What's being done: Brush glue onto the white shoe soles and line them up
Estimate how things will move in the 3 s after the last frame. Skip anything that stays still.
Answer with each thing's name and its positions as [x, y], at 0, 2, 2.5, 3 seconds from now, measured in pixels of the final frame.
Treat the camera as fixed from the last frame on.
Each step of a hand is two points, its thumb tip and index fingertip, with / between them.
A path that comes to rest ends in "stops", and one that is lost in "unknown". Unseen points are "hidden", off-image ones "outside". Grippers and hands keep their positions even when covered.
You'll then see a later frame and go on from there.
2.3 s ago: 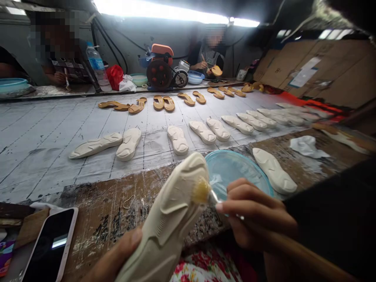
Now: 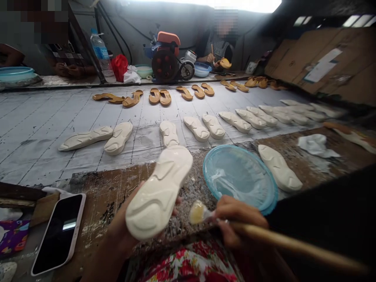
wooden-handled glue brush: [276, 240] [213, 268] [168, 253] [207, 265]
white shoe sole: [160, 192] [163, 203] [132, 183] hidden
left hand: [148, 183]/[171, 183] [164, 204]/[175, 183] [112, 179]/[135, 164] unknown
right hand: [221, 216]/[216, 218] [193, 264]/[181, 254] [158, 279]/[157, 263] [199, 267]/[186, 263]

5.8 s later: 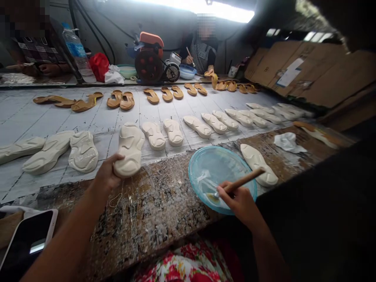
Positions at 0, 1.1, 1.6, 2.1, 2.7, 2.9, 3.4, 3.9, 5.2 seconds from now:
wooden-handled glue brush: [236, 185] [226, 245] [200, 260] [247, 185] [227, 253] [225, 261] outside [267, 204] [212, 261]
white shoe sole: hidden [152, 226] [151, 217] [145, 202] [149, 213] [146, 209] [142, 201] hidden [145, 228]
right hand: [216, 188]/[219, 196] [201, 216]/[187, 219] [182, 251]/[169, 246] [221, 184]/[220, 193] [177, 240]/[164, 236] [179, 256]/[165, 252] outside [218, 195]/[216, 200] [180, 239]/[168, 235]

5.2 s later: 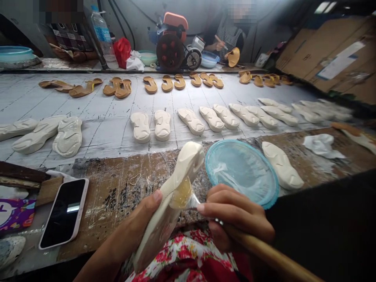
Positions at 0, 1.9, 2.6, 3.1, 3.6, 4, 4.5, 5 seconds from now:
wooden-handled glue brush: [247, 240] [258, 253] [176, 270] [185, 257] [237, 229] [295, 185] [257, 178] [283, 198]
white shoe sole: [169, 204] [142, 193] [137, 188] [133, 183] [76, 131] stops
white shoe sole: [191, 121] [191, 121] [191, 121] [191, 121] [191, 121] [191, 121] [195, 116] [174, 181]
left hand: [161, 190]/[179, 185] [145, 165]/[171, 162] [122, 166]/[155, 163] [119, 165]/[149, 157] [94, 150]/[104, 139] [174, 123]/[172, 122] [172, 126]/[173, 125] [163, 181]/[174, 187]
right hand: [209, 217]/[198, 211] [204, 263]/[188, 258] [163, 270]/[152, 256] [173, 243]/[158, 234] [207, 212]/[198, 203] [251, 174]/[247, 181] [236, 178]/[239, 189] [230, 178]/[225, 175]

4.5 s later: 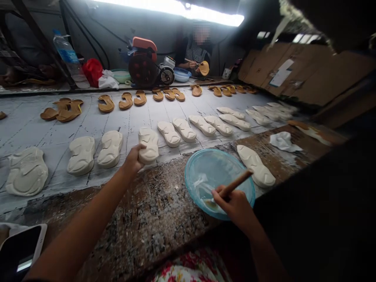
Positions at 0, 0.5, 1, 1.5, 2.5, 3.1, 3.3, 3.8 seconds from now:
wooden-handled glue brush: [230, 188] [245, 214] [237, 248] [247, 252] [236, 247] [212, 279] outside [240, 262]
white shoe sole: [148, 145] [132, 222] [142, 235] [139, 250] [136, 219] [133, 224] [131, 215] [107, 228]
left hand: [147, 144]/[149, 143] [133, 213]/[150, 214] [140, 241]/[157, 221] [123, 242]/[150, 247] [139, 204]/[161, 202] [134, 218]/[154, 212] [136, 222]/[151, 209] [119, 201]/[141, 191]
right hand: [212, 192]/[217, 203] [199, 198]/[194, 196] [193, 210]/[182, 207] [201, 215]/[189, 226] [188, 229]/[180, 224] [166, 268]/[150, 265] [156, 280]/[141, 281] [191, 236]/[185, 238]

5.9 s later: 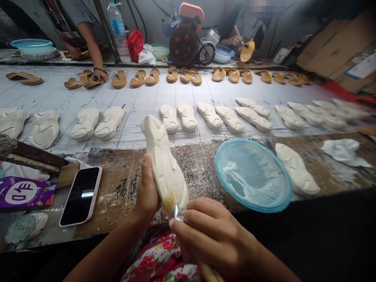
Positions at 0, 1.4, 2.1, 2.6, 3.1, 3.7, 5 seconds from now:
wooden-handled glue brush: [194, 247] [232, 231] [245, 233] [308, 192] [287, 179] [312, 215] hidden
white shoe sole: [164, 166] [177, 180] [148, 160] [127, 118] stops
white shoe sole: [169, 118] [169, 118] [169, 118] [169, 118] [177, 144] [193, 190] [194, 180]
left hand: [143, 155]/[164, 149] [162, 161]/[186, 164] [137, 148]/[152, 138] [154, 117]/[153, 119] unknown
right hand: [178, 235]/[173, 228] [193, 203]/[186, 200] [190, 214]/[183, 214] [257, 176]/[251, 181] [252, 176]/[251, 187] [252, 179]/[252, 169] unknown

